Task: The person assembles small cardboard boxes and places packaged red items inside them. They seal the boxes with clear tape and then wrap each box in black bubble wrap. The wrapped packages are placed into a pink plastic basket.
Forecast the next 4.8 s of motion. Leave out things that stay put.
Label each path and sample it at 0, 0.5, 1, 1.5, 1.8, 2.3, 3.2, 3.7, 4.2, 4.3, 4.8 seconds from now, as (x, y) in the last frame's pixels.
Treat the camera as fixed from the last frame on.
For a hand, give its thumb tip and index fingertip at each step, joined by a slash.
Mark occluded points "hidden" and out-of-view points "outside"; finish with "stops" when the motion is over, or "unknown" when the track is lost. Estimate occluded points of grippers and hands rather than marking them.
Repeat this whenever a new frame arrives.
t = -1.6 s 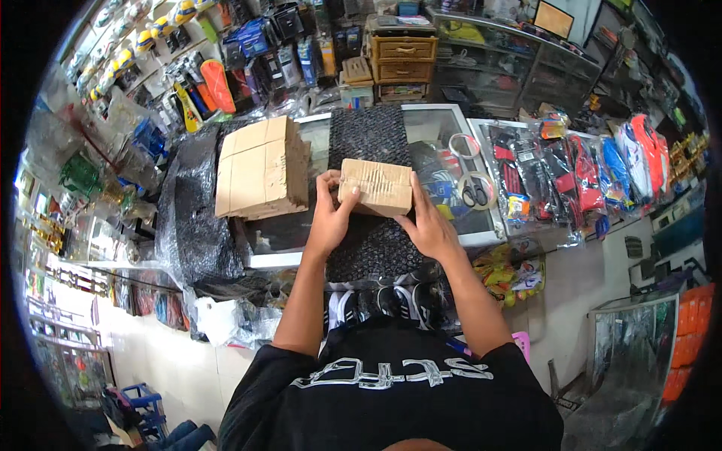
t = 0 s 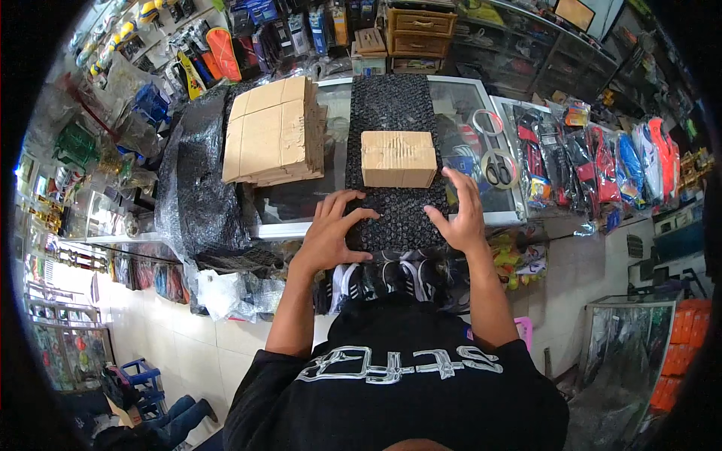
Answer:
small sealed cardboard box: (398, 158) (398, 158) (398, 158) (393, 150) (392, 142) (395, 143) hidden hidden hidden hidden hidden
black bubble wrap sheet: (395, 194) (395, 195) (390, 202) (391, 168) (391, 162) (395, 162) (404, 157) (402, 161) (399, 149) (402, 142) (403, 161)
left hand: (367, 254)/(373, 215) (360, 228)/(361, 210) (345, 240)/(353, 219) (364, 167)/(359, 161) (360, 154)/(360, 150) (395, 186)/(383, 161) (372, 158)/(379, 149) (368, 155)/(371, 155) (363, 152)/(363, 134) (376, 165)/(368, 131) (391, 187)/(386, 149)
right hand: (426, 207)/(446, 166) (412, 243)/(407, 215) (426, 231)/(417, 217) (424, 163)/(425, 156) (420, 149)/(424, 150) (422, 148)/(425, 156) (434, 142)/(427, 140) (409, 195)/(429, 150) (408, 149)/(432, 139) (414, 141)/(436, 132) (405, 179)/(427, 153)

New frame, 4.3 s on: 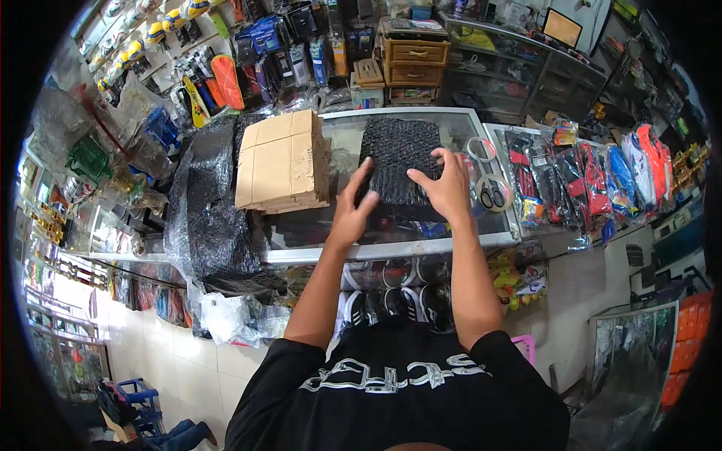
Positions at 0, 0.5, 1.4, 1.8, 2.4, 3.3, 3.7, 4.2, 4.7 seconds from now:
black bubble wrap sheet: (402, 173) (402, 190) (401, 184) (398, 178) (395, 187) (386, 159) stops
left hand: (378, 194)/(370, 163) (392, 215)/(386, 180) (390, 202)/(380, 169) (391, 199)/(370, 162) (374, 186)/(354, 167) (389, 202)/(369, 164) (388, 207)/(377, 175) (462, 213)/(465, 200) (462, 202)/(460, 197)
right hand: (413, 171)/(433, 162) (405, 207)/(425, 182) (407, 191)/(430, 170) (420, 156)/(439, 155) (408, 190)/(437, 169) (401, 190)/(426, 162) (408, 211)/(422, 175) (485, 200)/(491, 191) (480, 209)/(488, 194)

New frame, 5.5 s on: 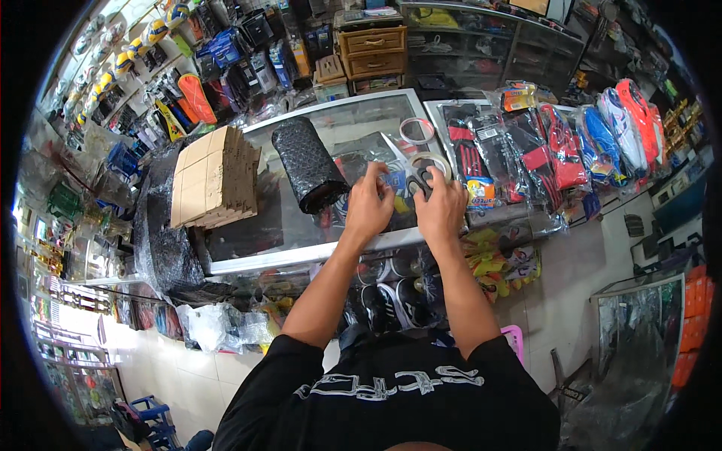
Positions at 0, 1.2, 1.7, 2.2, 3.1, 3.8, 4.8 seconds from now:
black bubble wrap sheet: (308, 165) (308, 165) (308, 165) (308, 165) (308, 165) (306, 152) (322, 159)
black-handled scissors: (412, 175) (405, 238) (404, 236) (425, 179) hidden (423, 168) (423, 168)
left hand: (389, 189)/(388, 182) (385, 189)/(381, 170) (385, 189)/(383, 172) (390, 185)/(386, 167) (361, 195)/(352, 172) (296, 184)/(285, 168) (309, 192)/(295, 170)
right hand: (418, 193)/(430, 169) (397, 243)/(403, 243) (403, 221)/(401, 235) (417, 192)/(426, 183) (384, 169)/(400, 158) (315, 186)/(324, 153) (334, 183)/(349, 146)

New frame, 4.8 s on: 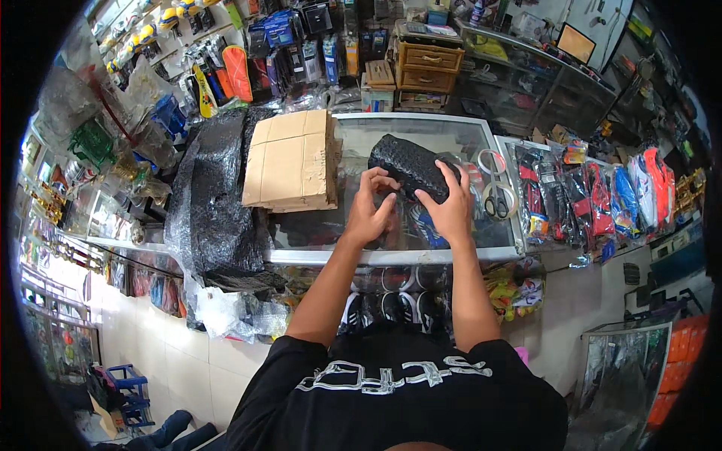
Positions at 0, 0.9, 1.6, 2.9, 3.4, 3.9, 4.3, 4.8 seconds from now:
black bubble wrap sheet: (413, 168) (410, 173) (408, 171) (421, 241) (507, 351) (524, 425) (509, 418) (489, 400)
left hand: (393, 196)/(384, 173) (395, 192)/(377, 169) (395, 191)/(370, 167) (385, 205)/(409, 191) (474, 293)/(490, 280) (514, 381)/(523, 373) (487, 409)/(498, 389) (480, 392)/(500, 381)
right hand: (419, 193)/(439, 162) (420, 190)/(432, 163) (414, 194)/(434, 168) (417, 271)/(441, 242) (476, 356)/(518, 338) (499, 424)/(526, 421) (487, 418)/(504, 425) (478, 402)/(495, 398)

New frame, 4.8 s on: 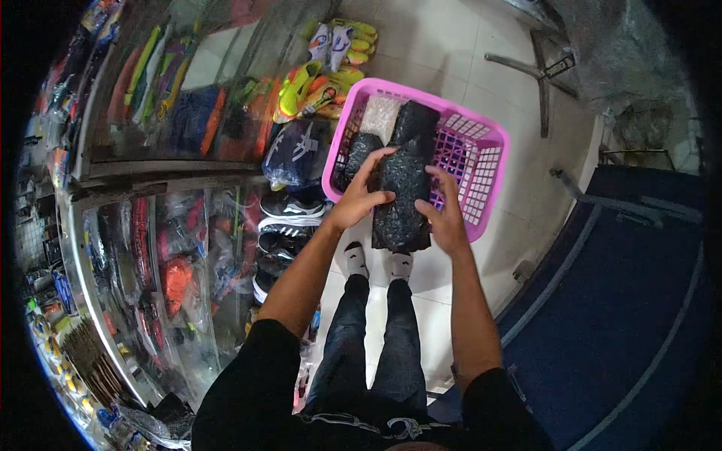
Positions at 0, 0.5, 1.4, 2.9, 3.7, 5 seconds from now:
black bubble wrap sheet: (403, 201) (396, 191) (400, 183) (165, 434) hidden hidden
foldable cardboard box: (88, 374) (88, 374) (88, 374) (88, 374) (89, 373) (47, 328)
left hand: (393, 198)/(395, 149) (395, 166)/(389, 157) (394, 202)/(385, 162) (113, 372)/(104, 368) (106, 381)/(101, 388) (75, 346)/(68, 353)
right hand: (415, 206)/(427, 169) (414, 172)/(414, 160) (403, 191)/(428, 157) (98, 350)/(85, 328) (89, 361)/(79, 337) (41, 301)/(37, 290)

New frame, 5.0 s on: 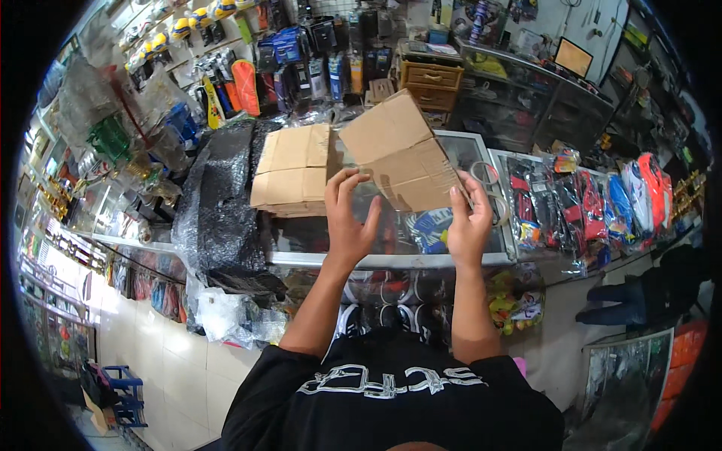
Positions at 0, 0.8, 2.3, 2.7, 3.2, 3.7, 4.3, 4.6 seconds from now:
foldable cardboard box: (403, 153) (426, 200) (413, 207) (410, 192) (405, 188) stops
left hand: (376, 199)/(365, 178) (400, 223)/(369, 184) (389, 207)/(377, 201) (408, 219)/(402, 191) (401, 214)/(404, 197) (393, 214)/(405, 188) (460, 230)/(468, 214) (464, 221)/(465, 212)
right hand: (454, 187)/(455, 172) (453, 206)/(467, 179) (416, 229)/(444, 190) (408, 240)/(428, 198) (405, 244)/(420, 200) (411, 235)/(425, 195) (479, 221)/(488, 212) (481, 228)/(491, 212)

